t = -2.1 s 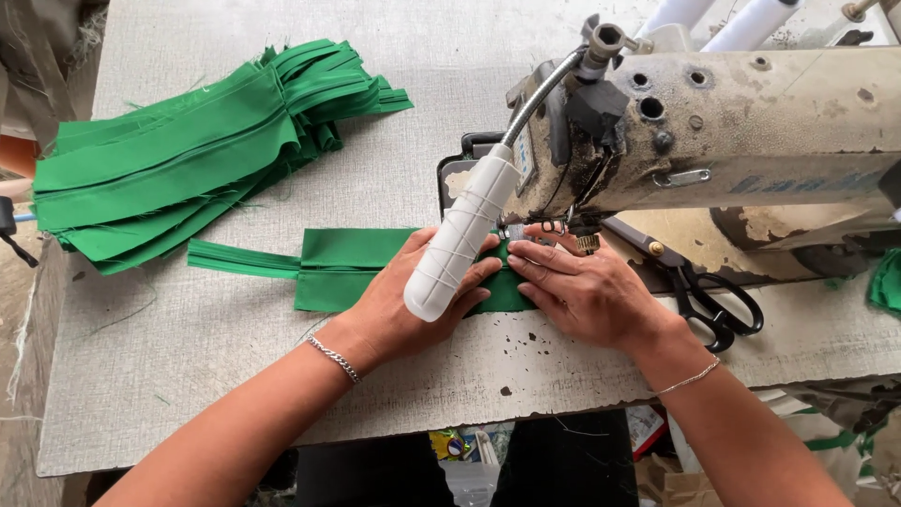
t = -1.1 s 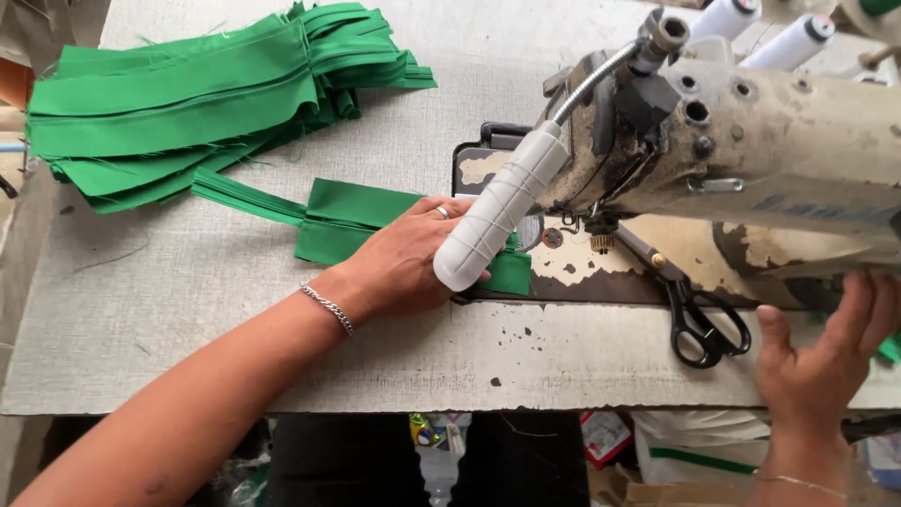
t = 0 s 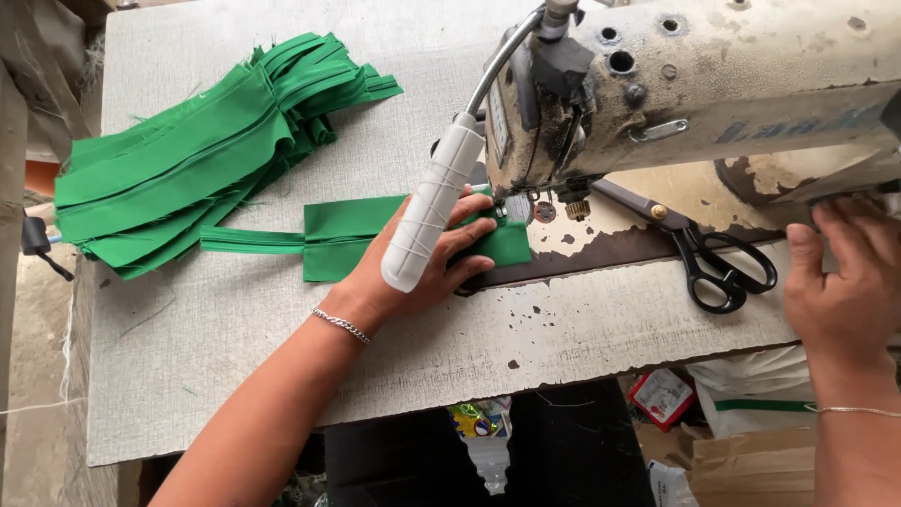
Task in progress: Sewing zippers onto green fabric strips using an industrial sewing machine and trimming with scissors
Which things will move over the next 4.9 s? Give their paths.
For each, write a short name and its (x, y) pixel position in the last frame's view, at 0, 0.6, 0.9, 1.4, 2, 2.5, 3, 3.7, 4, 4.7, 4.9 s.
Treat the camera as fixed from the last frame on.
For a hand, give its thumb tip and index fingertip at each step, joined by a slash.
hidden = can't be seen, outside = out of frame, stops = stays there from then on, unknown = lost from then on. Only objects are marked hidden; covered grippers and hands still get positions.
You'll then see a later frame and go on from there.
left hand: (489, 263)/(490, 224) (493, 287)/(493, 243) (494, 292)/(491, 246) (516, 296)/(500, 258) (495, 275)/(504, 248) (499, 236)/(499, 223) (489, 232)/(483, 223) (498, 249)/(496, 232) (487, 244)/(500, 231) (494, 263)/(489, 272) (496, 277)/(494, 281)
right hand: (800, 222)/(816, 211) (798, 219)/(889, 181) (537, 271)/(539, 249) (523, 237)/(525, 245) (526, 242)/(522, 248) (522, 238)/(511, 232) (509, 245)/(506, 239) (504, 241)/(503, 239) (504, 242)/(497, 232) (531, 271)/(523, 268) (520, 303)/(517, 286)

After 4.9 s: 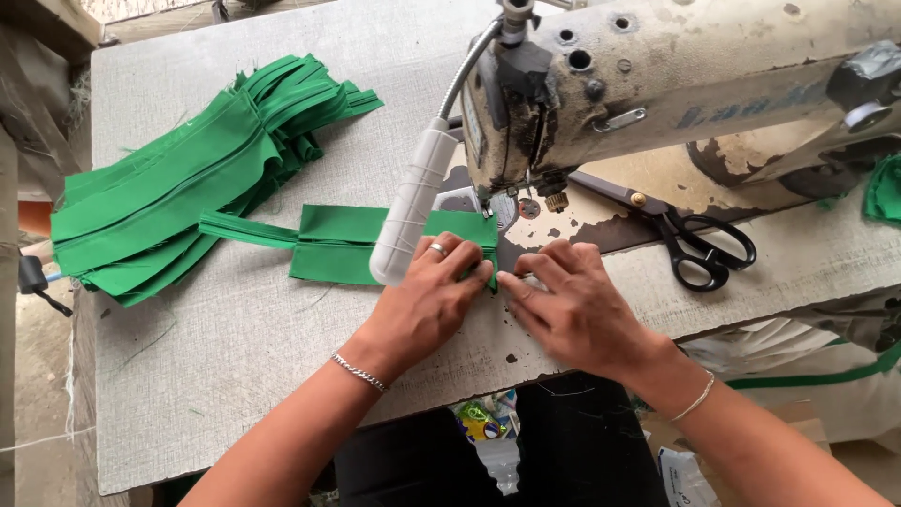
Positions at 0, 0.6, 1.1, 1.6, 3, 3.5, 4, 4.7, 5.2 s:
green fabric strip with zipper: (377, 245) (376, 258) (384, 247) (386, 247) (404, 250) (388, 251) (380, 253) (380, 235) (375, 221)
left hand: (482, 275)/(481, 280) (508, 317)/(490, 267) (512, 311)/(489, 249) (506, 314)/(486, 255) (484, 277)/(497, 268) (483, 301)/(493, 269) (487, 308)/(491, 274) (480, 292)/(488, 253) (475, 280)/(483, 240)
right hand: (508, 299)/(504, 283) (509, 288)/(486, 265) (511, 268)/(490, 250) (517, 272)/(498, 262) (505, 273)/(504, 266) (507, 289)/(499, 272) (522, 290)/(506, 274) (498, 292)/(491, 252) (500, 281)/(495, 239)

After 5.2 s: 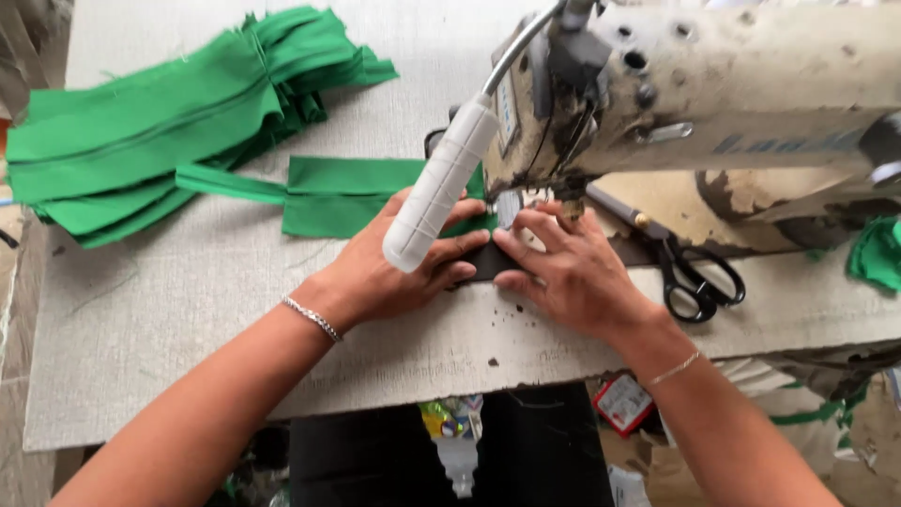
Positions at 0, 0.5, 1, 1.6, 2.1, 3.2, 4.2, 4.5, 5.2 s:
green fabric strip with zipper: (377, 197) (376, 187) (372, 169) (249, 318) (305, 326) (260, 303) (269, 312) (273, 313) (337, 401)
black-handled scissors: (669, 248) (669, 248) (669, 248) (657, 240) (568, 410) (506, 455) (572, 424) (501, 458) (672, 244)
left hand: (472, 274)/(485, 235) (467, 261)/(481, 229) (469, 236)/(477, 207) (362, 300)/(345, 252) (385, 323)/(371, 283) (361, 388)/(367, 366) (362, 417)/(371, 391) (366, 418)/(373, 388) (398, 399)/(409, 354)
right hand: (498, 279)/(498, 236) (753, 257)/(819, 216) (761, 262)/(833, 210) (690, 298)/(677, 257) (601, 470)/(584, 393) outside/(518, 426) (594, 453)/(581, 400) (532, 506)/(519, 441) (536, 325)/(562, 306)

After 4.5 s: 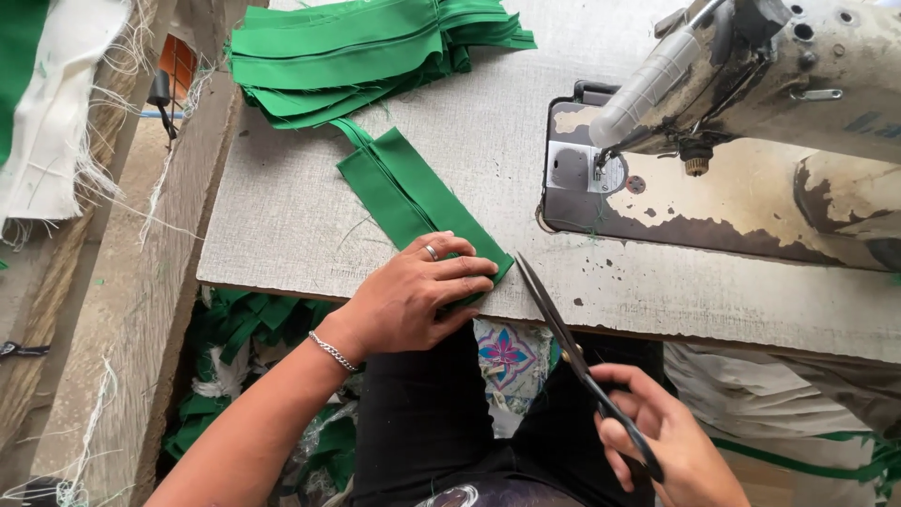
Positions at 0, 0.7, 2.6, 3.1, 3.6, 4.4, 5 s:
green fabric strip with zipper: (418, 211) (443, 303) hidden (408, 250) (408, 250) (576, 432) (556, 412)
black-handled scissors: (584, 373) (784, 229) stops
left hand: (484, 307)/(492, 286) (500, 308)/(518, 272) outside outside (378, 388)/(367, 387) (574, 407)/(575, 417) (562, 394)/(561, 400)
right hand: (602, 422)/(589, 377) (629, 276)/(658, 263) unknown

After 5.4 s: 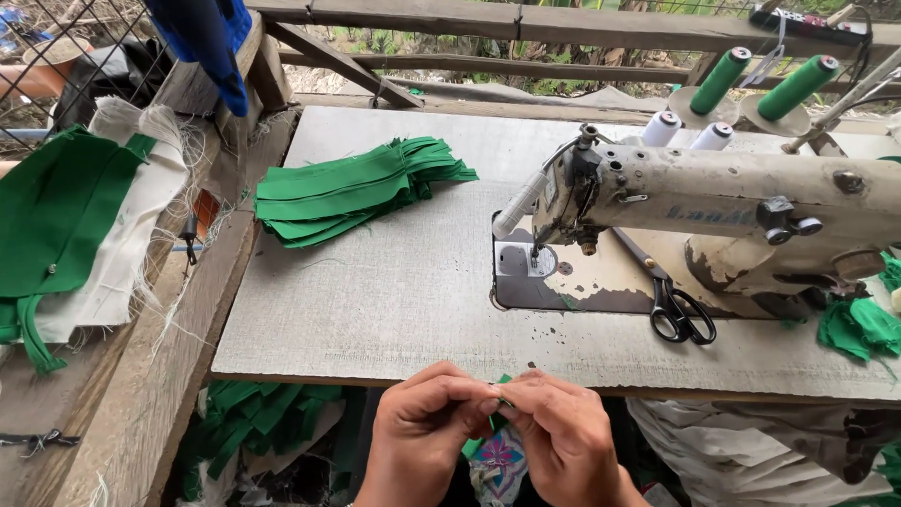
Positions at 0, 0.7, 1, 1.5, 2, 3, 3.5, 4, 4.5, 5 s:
green fabric strip with zipper: (490, 420) (493, 429) (488, 432) (489, 431) (485, 438) (481, 434) (476, 429) (469, 425) (463, 435) (472, 427)
small metal zipper slider: (498, 396) (452, 353) (461, 366) (464, 370) (481, 386) (485, 386) (481, 387) (470, 383) (461, 382) (462, 382)
left hand: (497, 401)/(499, 401) (459, 361)/(454, 345) (466, 373)/(455, 358) (471, 378)/(462, 364) (481, 396)/(477, 385) (477, 390)/(485, 383) (471, 390)/(475, 392) (456, 388)/(465, 387) (458, 390)/(457, 385) (457, 391)/(451, 393)
right hand: (506, 404)/(494, 398) (481, 385)/(479, 380) (480, 388)/(481, 383) (482, 389)/(484, 390) (490, 395)/(486, 394) (494, 399)/(488, 401) (488, 398)/(488, 405) (481, 388)/(473, 396) (473, 400)/(466, 389) (474, 394)/(470, 393)

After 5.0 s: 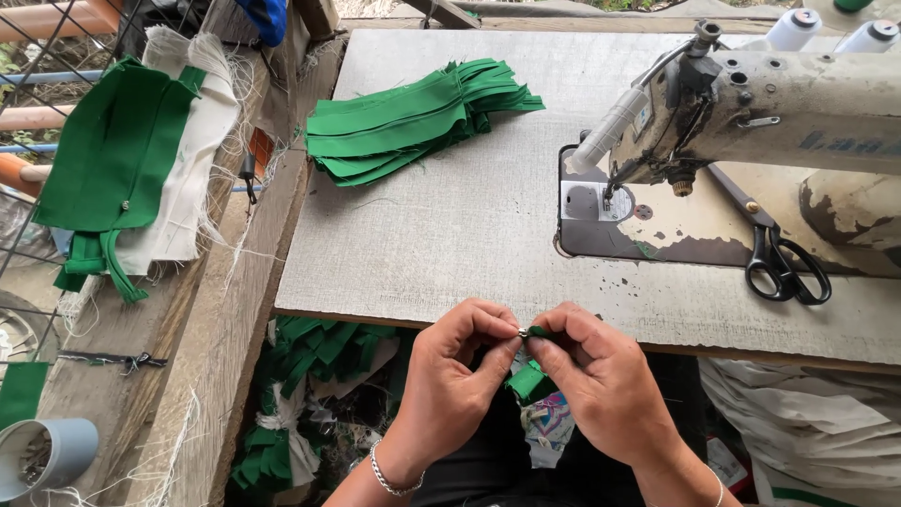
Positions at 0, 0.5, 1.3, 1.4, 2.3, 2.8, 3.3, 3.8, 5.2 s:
green fabric strip with zipper: (528, 377) (522, 372) (544, 381) (545, 384) (541, 374) (531, 364) (536, 370) (526, 365) (531, 373)
left hand: (516, 341)/(510, 344) (514, 339)/(523, 333) (519, 337)/(527, 332) (521, 337)/(529, 332) (541, 348)/(550, 333) (528, 336)/(539, 325) (524, 339)/(536, 328) (514, 332)/(531, 321) (519, 342)/(523, 342)
right hand: (533, 345)/(529, 343) (532, 345)/(532, 343) (538, 347)/(539, 346) (540, 346)/(542, 345) (549, 348)/(548, 351) (543, 344)/(534, 343) (540, 343)/(530, 346) (535, 339)/(525, 340) (540, 349)/(536, 358)

